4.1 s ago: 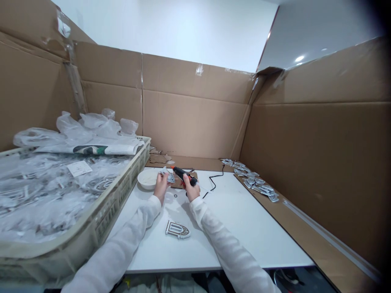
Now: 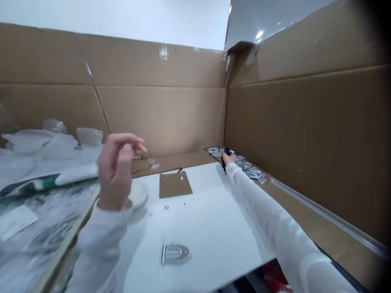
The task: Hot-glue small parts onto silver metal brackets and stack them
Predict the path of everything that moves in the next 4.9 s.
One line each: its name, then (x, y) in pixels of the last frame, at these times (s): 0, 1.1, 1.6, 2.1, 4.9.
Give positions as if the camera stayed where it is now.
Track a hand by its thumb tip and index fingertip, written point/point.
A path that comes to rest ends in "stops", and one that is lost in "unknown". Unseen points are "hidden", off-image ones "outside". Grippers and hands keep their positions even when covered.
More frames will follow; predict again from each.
black hot glue gun: hidden (182, 172) (181, 180) (178, 182) (177, 187)
silver metal bracket: (176, 254) (174, 181) (177, 191) (177, 196) (160, 190)
left hand: (131, 150)/(139, 146) (135, 191)/(137, 191) (167, 192)/(170, 192) (174, 197)/(172, 191) (160, 191)/(154, 187)

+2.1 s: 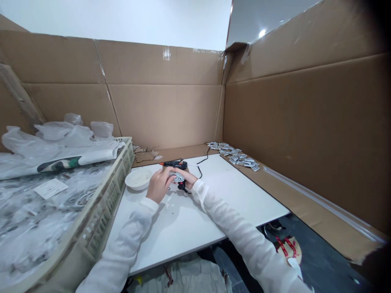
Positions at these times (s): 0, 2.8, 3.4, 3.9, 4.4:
black hot glue gun: (178, 164) (177, 168) (179, 167) (176, 171) (174, 173)
silver metal bracket: (178, 177) (159, 173) (158, 172) (154, 174) (155, 173)
left hand: (174, 176)/(173, 171) (163, 170)/(158, 168) (161, 173)/(158, 173) (157, 173)/(155, 172) (158, 171)/(153, 173)
right hand: (170, 169)/(169, 171) (177, 162)/(177, 176) (177, 163)/(175, 172) (173, 169)/(174, 176) (170, 172)/(175, 180)

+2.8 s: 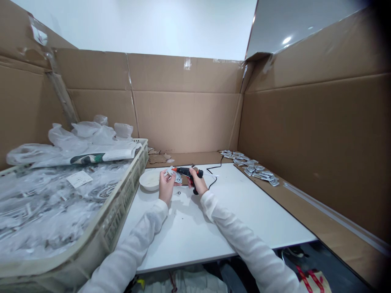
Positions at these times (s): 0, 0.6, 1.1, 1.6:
right hand: (190, 167)/(190, 181) (190, 167)/(187, 176) (186, 173)/(186, 181) (183, 176)/(187, 184)

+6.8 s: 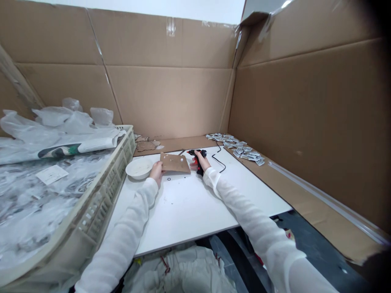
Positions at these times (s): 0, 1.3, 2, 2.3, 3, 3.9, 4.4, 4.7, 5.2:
black hot glue gun: (199, 155) (208, 154) (206, 154) (203, 150) (202, 152) (201, 152) (209, 149) stops
small cardboard square: (175, 164) (179, 154) (155, 153) (181, 154) (180, 155) (179, 156) (188, 148) stops
left hand: (164, 162)/(166, 160) (166, 160)/(168, 158) (163, 160)/(167, 160) (168, 160)/(167, 161) (170, 157)/(162, 150) (179, 166)/(174, 169) (190, 173)/(191, 160) (196, 176)/(199, 162) (193, 177)/(195, 160)
right hand: (194, 151)/(193, 157) (204, 151)/(203, 155) (201, 151)/(200, 155) (196, 152)/(196, 154) (193, 153)/(192, 152) (192, 154)/(191, 152) (201, 149)/(201, 147) (202, 150)/(203, 147) (200, 150)/(199, 148)

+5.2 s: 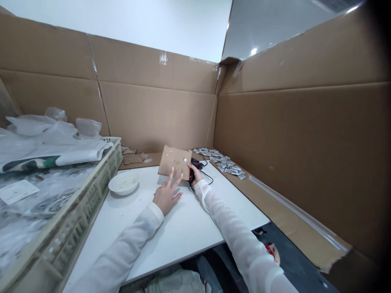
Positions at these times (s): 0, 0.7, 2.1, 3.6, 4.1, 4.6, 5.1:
black hot glue gun: (197, 165) (193, 165) (192, 165) (190, 164) (189, 165) (183, 168) (183, 168)
small cardboard square: (175, 163) (171, 165) (171, 166) (171, 171) (168, 172) (163, 167) (162, 167)
left hand: (181, 191)/(183, 174) (179, 190)/(177, 173) (160, 176)/(161, 175) (163, 179)/(161, 180) (159, 176)/(158, 180) (155, 174)/(154, 177) (157, 173)/(156, 175)
right hand: (188, 164)/(187, 162) (184, 166)/(182, 164) (184, 166)/(182, 164) (182, 167)/(182, 164) (182, 166)/(181, 165) (175, 172)/(176, 171) (175, 171)/(178, 172)

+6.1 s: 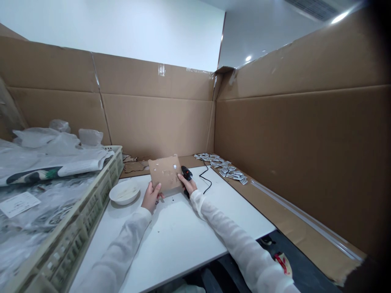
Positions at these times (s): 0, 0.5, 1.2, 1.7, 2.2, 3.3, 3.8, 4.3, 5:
black hot glue gun: (186, 173) (186, 174) (183, 176) (179, 177) (178, 177) (180, 178) stops
small cardboard square: (166, 174) (165, 174) (162, 176) (158, 177) (158, 176) (158, 177) stops
left hand: (162, 183)/(160, 183) (160, 183)/(158, 181) (166, 188)/(146, 175) (163, 183)/(140, 176) (163, 184)/(139, 177) (158, 182)/(140, 175) (158, 183)/(140, 175) (156, 182)/(143, 173) (158, 183)/(143, 174)
right hand: (179, 175)/(179, 177) (179, 175)/(180, 174) (176, 178)/(176, 177) (171, 181)/(173, 181) (170, 184)/(171, 176) (172, 182)/(174, 182) stops

